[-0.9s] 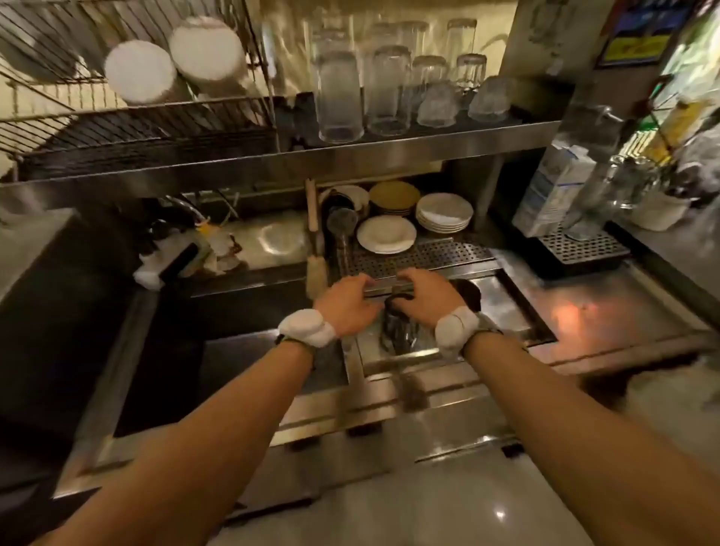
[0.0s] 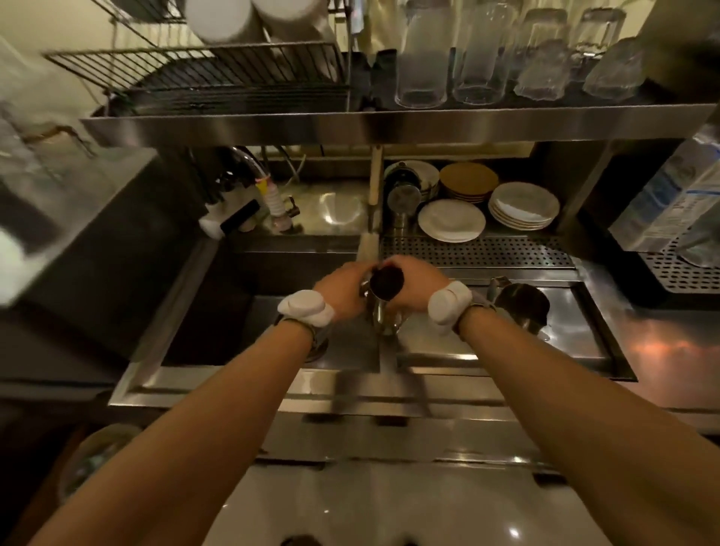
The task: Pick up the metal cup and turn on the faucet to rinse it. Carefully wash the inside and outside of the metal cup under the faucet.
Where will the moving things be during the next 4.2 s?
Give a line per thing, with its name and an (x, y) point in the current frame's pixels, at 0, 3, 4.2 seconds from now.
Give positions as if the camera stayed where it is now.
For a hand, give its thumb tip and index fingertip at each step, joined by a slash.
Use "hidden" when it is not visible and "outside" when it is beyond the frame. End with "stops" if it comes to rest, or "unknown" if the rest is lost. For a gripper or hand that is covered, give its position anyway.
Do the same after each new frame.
stainless steel cup with handle: (385, 295) (294, 263) (293, 268)
left hand: (369, 295)/(379, 270) (250, 193)/(246, 181) (261, 291)/(264, 293)
right hand: (383, 302)/(380, 278) (282, 270)/(297, 241) (284, 279)/(295, 252)

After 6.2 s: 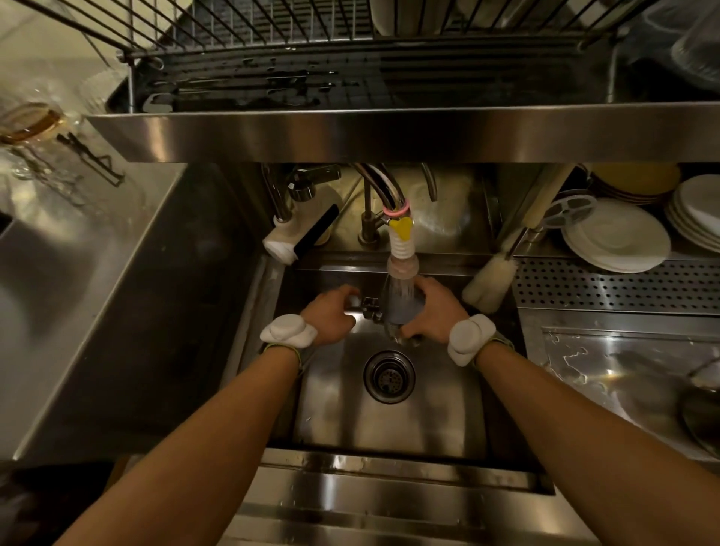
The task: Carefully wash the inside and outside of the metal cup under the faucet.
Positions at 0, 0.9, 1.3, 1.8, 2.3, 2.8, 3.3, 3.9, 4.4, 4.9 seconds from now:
stainless steel cup with handle: (399, 311) (394, 318) (388, 321) (375, 321) (375, 326) (404, 317) (395, 318) (395, 322) (397, 313) (395, 315)
left hand: (348, 321)/(357, 292) (371, 322)/(371, 314) (374, 312)/(366, 316) (371, 310)/(360, 313) (362, 308)/(363, 312) (366, 297)/(368, 307) (347, 293)/(345, 297) (346, 300)/(347, 303) (354, 306)/(353, 310) (381, 306)/(380, 313)
right hand: (396, 334)/(399, 284) (393, 339)/(393, 288) (408, 349)/(417, 298) (414, 345)/(421, 305) (413, 349)/(422, 296) (395, 340)/(407, 289) (386, 345)/(395, 295) (390, 344)/(394, 294) (392, 340)/(399, 289) (396, 341)/(411, 288)

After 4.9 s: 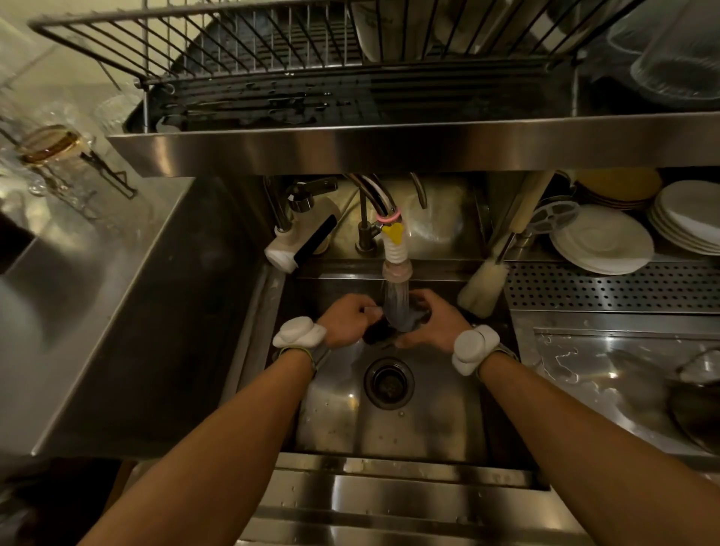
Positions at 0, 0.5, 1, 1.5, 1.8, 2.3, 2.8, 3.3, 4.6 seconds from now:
stainless steel cup with handle: (393, 321) (376, 322) (369, 323) (388, 328) (402, 313) (400, 308) (398, 312) (397, 310) (380, 302)
left hand: (379, 312)/(377, 319) (363, 313)/(358, 319) (360, 311)/(351, 313) (380, 311)/(378, 317) (379, 310)/(387, 312) (347, 308)/(352, 316) (344, 291)/(345, 311) (372, 299)/(377, 318) (373, 294)/(360, 303)
right hand: (394, 345)/(408, 295) (402, 354)/(416, 303) (403, 350)/(416, 301) (415, 354)/(422, 304) (408, 343)/(433, 281) (381, 332)/(404, 293) (384, 337)/(400, 293) (378, 332)/(401, 289) (401, 347)/(418, 302)

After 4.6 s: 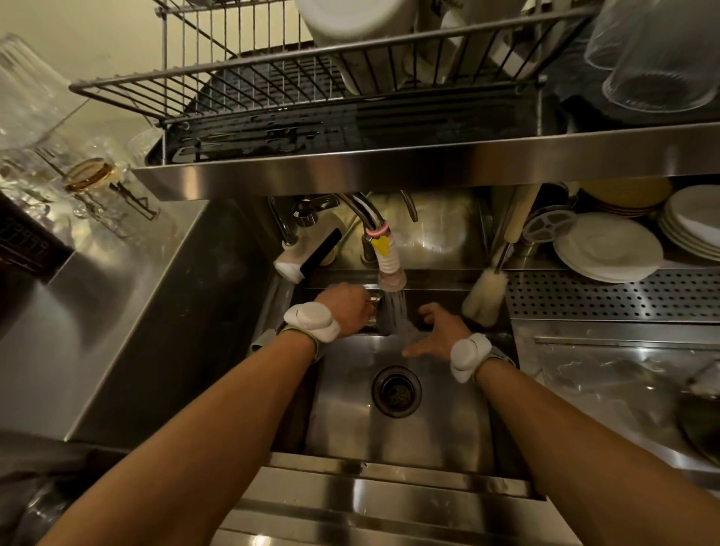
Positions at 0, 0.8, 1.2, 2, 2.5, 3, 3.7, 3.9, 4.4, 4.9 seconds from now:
stainless steel cup with handle: (378, 310) (362, 307) (349, 293) (398, 320) (401, 317) (395, 319) (371, 310) (361, 293) (360, 287) (401, 325)
left hand: (370, 302)/(359, 310) (361, 308)/(357, 305) (356, 306)/(353, 307) (368, 315)/(378, 321) (343, 311)/(346, 325) (362, 295)/(369, 316) (363, 300)/(354, 302) (366, 296)/(364, 291) (367, 302)/(360, 295) (377, 315)/(385, 322)
right hand: (400, 353)/(419, 310) (399, 355)/(415, 310) (397, 356)/(414, 312) (379, 344)/(403, 293) (379, 338)/(404, 298) (370, 339)/(397, 300) (396, 345)/(419, 304) (393, 339)/(417, 300) (398, 341)/(419, 299) (389, 351)/(417, 306)

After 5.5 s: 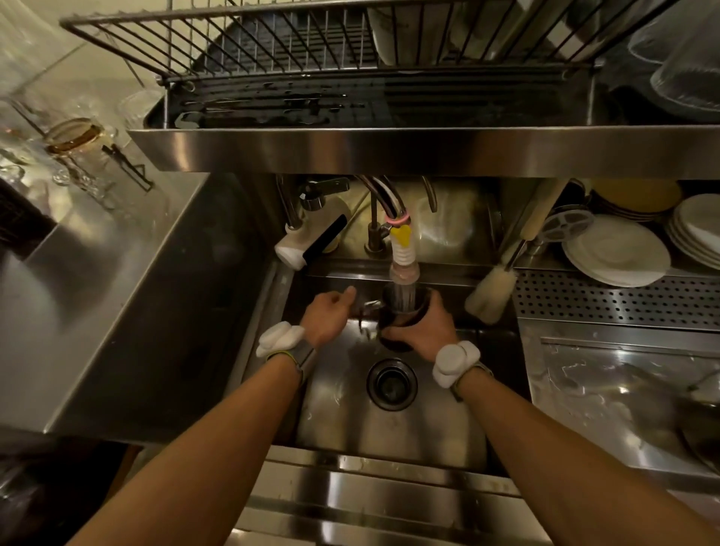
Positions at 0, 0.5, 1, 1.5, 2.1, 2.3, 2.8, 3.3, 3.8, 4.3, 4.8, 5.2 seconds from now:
stainless steel cup with handle: (403, 316) (409, 314) (396, 320) (373, 295) (385, 334) (406, 322) (409, 320) (405, 318) (401, 324) (402, 321) (403, 321) (401, 314)
left hand: (353, 284)/(355, 306) (364, 294)/(369, 318) (373, 294)/(375, 313) (373, 300)/(369, 300) (371, 302)/(370, 321) (366, 298)/(383, 316) (397, 307)/(398, 308) (395, 302)/(387, 315) (409, 315)/(407, 314) (397, 307)/(398, 310) (413, 308)/(404, 320) (429, 320)/(377, 303)
right hand: (381, 335)/(413, 294) (387, 331)/(419, 293) (382, 340)/(407, 303) (404, 345)/(424, 310) (400, 341)/(426, 313) (390, 334)/(412, 310) (405, 308)/(421, 313) (387, 326)/(404, 312) (408, 315)/(412, 316) (408, 311)/(415, 306) (415, 315)/(408, 315) (448, 310)/(441, 307)

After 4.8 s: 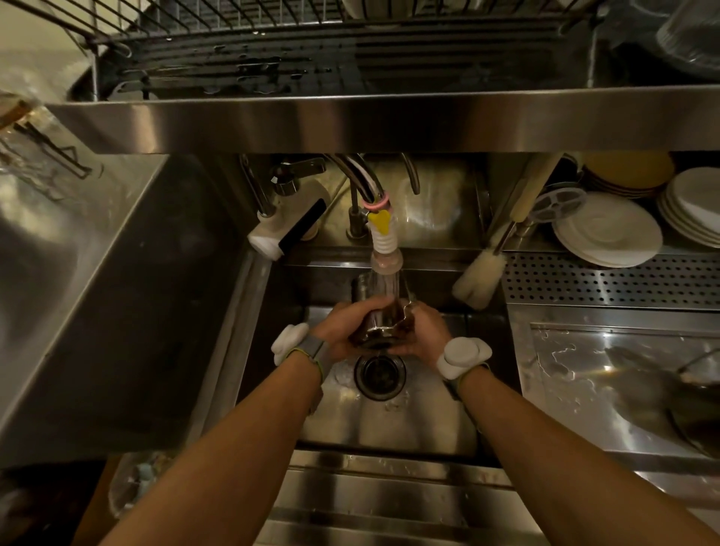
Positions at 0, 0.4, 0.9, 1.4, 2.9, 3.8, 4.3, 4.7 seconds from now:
left hand: (394, 299)/(386, 310) (412, 310)/(358, 294) (388, 284)/(374, 302) (400, 297)/(394, 299) (405, 295)/(390, 304) (367, 277)/(369, 288) (361, 277)/(378, 283) (365, 283)/(376, 297)
right hand: (398, 305)/(391, 304) (432, 298)/(425, 296) (408, 291)/(416, 280) (416, 306)/(418, 293) (418, 289)/(420, 281) (382, 293)/(398, 295) (407, 273)/(395, 284) (359, 328)/(390, 276)

